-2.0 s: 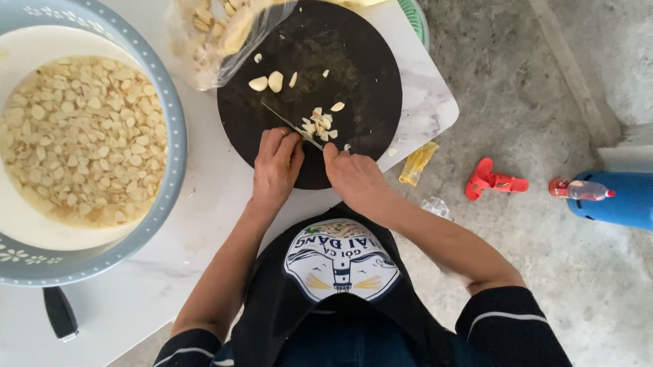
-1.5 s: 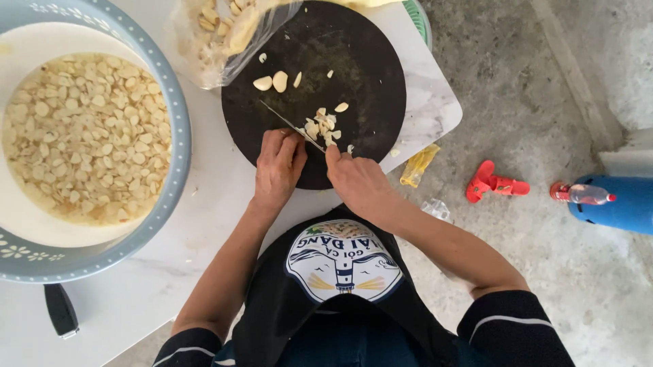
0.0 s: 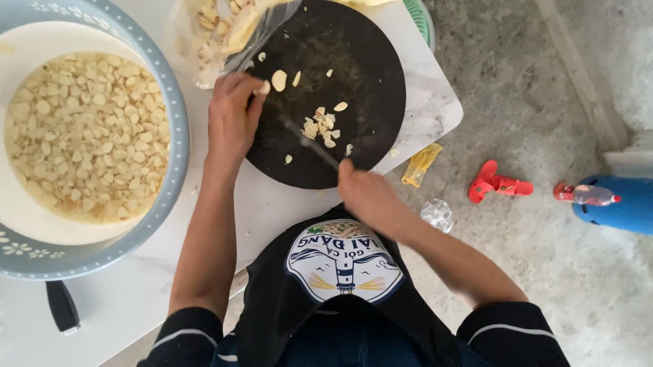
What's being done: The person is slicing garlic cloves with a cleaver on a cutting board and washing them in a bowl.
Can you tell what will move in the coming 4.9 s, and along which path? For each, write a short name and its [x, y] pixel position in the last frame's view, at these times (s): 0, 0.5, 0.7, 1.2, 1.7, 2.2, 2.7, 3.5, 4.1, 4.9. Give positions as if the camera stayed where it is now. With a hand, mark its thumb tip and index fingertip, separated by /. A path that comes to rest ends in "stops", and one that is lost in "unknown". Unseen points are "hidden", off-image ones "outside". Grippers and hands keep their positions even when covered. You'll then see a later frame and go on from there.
steel cleaver knife: [314, 147] [297, 127] [297, 126] [295, 125] [295, 126] [293, 126] [290, 124] [292, 123] [290, 122] [306, 125]
peeled garlic clove: [262, 88] [301, 131] [301, 133] [302, 132] [304, 134] [301, 133] [300, 133] [298, 133] [296, 132] hidden
left hand: [261, 96]/[260, 85] [295, 140]/[298, 131] [294, 143]/[302, 131] [292, 145]/[302, 132] [295, 144]/[300, 133] [293, 141]/[297, 133] [292, 142]/[295, 133] [293, 142]/[295, 134] [292, 144]/[295, 132] [243, 84]/[243, 78]
right hand: [349, 190]/[351, 176] [345, 164]/[342, 157] [342, 161]/[341, 156] [340, 162]/[338, 155] [338, 160]/[337, 155] [337, 162]/[336, 156] [334, 160]/[335, 156] [324, 162]/[335, 155] [324, 157]/[334, 153] [333, 165]/[343, 158]

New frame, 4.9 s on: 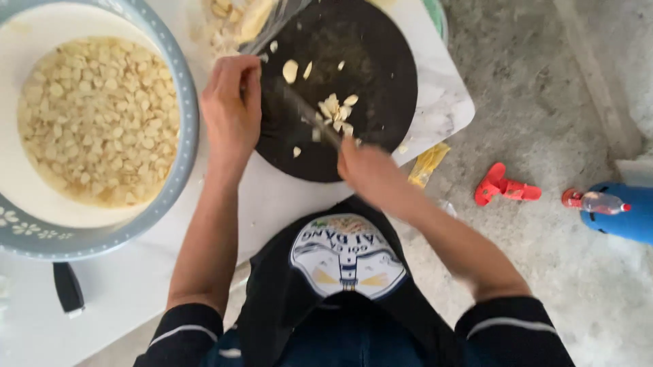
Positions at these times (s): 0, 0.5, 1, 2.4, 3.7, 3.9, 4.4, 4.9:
steel cleaver knife: [314, 119] [330, 115] [298, 109] [293, 108] [291, 106] [291, 107] [296, 105] [297, 109]
plump peeled garlic clove: [290, 71] [289, 106] [304, 123] stops
left hand: [254, 76]/[253, 69] [289, 114]/[285, 100] [298, 123]/[299, 116] [294, 126]/[296, 119] [293, 126]/[293, 120] [293, 125]/[292, 118] [299, 123]/[297, 119] [298, 126]/[298, 120]
right hand: [340, 161]/[351, 154] [353, 153]/[365, 151] [331, 146]/[337, 138] [328, 147]/[334, 139] [332, 143]/[334, 136] [326, 147]/[333, 142] stops

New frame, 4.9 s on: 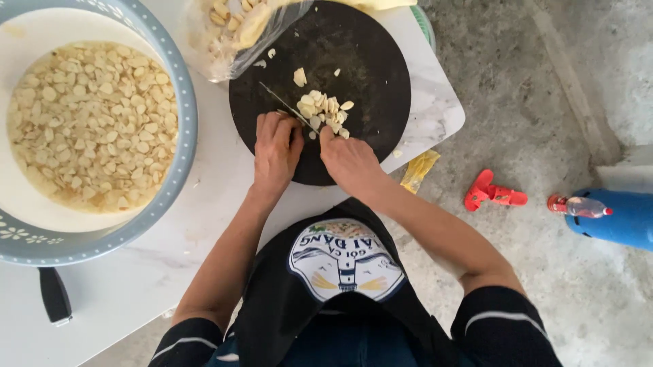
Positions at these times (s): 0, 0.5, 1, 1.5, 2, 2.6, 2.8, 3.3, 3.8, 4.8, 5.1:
steel cleaver knife: [295, 112] [297, 110] [295, 134] [318, 113] [312, 98] [313, 109] [313, 111] [304, 114] [315, 104] [294, 108] [292, 111]
left hand: [297, 129]/[297, 123] [293, 129]/[292, 120] [291, 75]/[291, 76] [262, 97]/[251, 73] outside outside outside outside outside [288, 115]/[291, 107] [288, 122]/[287, 115]
right hand: [327, 151]/[333, 141] [333, 150]/[336, 145] [327, 166]/[334, 158] [346, 153]/[353, 142] [337, 135]/[348, 132] [332, 146]/[343, 143] [332, 146]/[343, 144] [334, 143]/[344, 148] [337, 144]/[345, 140] [333, 146]/[332, 136] [333, 146]/[332, 140]

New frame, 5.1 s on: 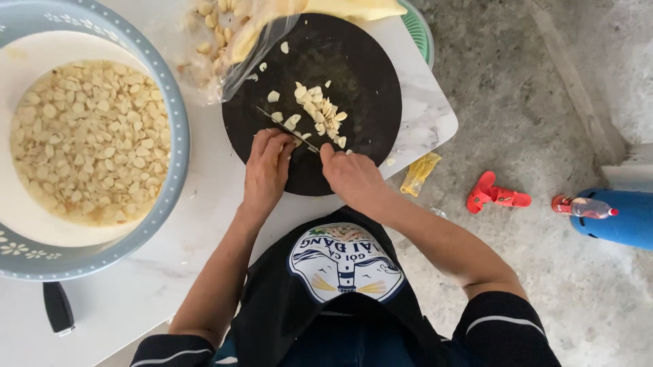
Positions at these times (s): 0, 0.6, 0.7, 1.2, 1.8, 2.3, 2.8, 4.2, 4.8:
steel cleaver knife: [294, 134] [285, 132] [285, 133] [284, 133] [280, 132] [280, 130] [284, 128] stops
right hand: [336, 168]/[335, 161] [329, 165]/[329, 160] [328, 164]/[328, 160] [327, 162]/[326, 158] [323, 161]/[325, 158] [326, 163]/[326, 158] [324, 159]/[324, 152] [316, 161]/[327, 158] [322, 160]/[330, 153]

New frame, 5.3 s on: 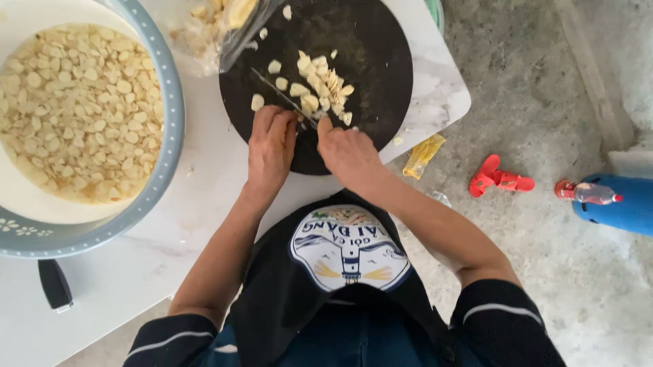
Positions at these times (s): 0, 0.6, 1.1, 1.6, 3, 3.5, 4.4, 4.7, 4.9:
peeled garlic clove: [299, 117] [298, 114] [274, 127] [295, 118] [300, 122] [301, 124] [300, 125] hidden hidden
left hand: [294, 125]/[294, 117] [294, 127]/[295, 120] [278, 133]/[261, 102] [292, 128]/[291, 120] stops

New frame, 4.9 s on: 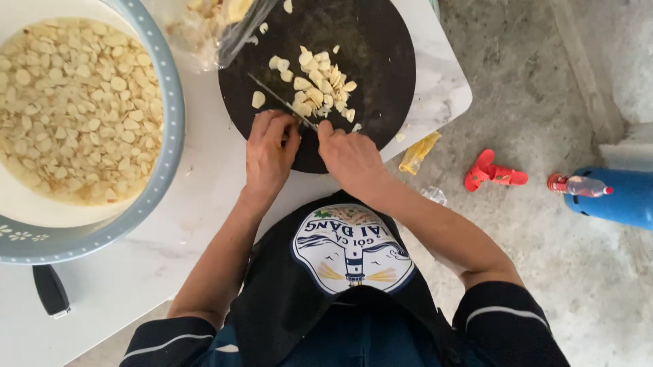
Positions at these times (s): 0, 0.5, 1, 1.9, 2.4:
steel cleaver knife: [289, 107] [287, 106] [289, 107] [286, 103] [331, 53]
pile of garlic slices: [323, 84] [323, 84] [323, 84] [323, 84] [327, 98]
left hand: [293, 131]/[293, 122] [294, 130]/[292, 121] [293, 129]/[291, 121] [292, 127]/[292, 120] [325, 109]/[293, 66]
right hand: [332, 148]/[333, 142] [331, 148]/[332, 142] [322, 146]/[331, 141] [322, 141]/[330, 135] [362, 99]/[371, 83]

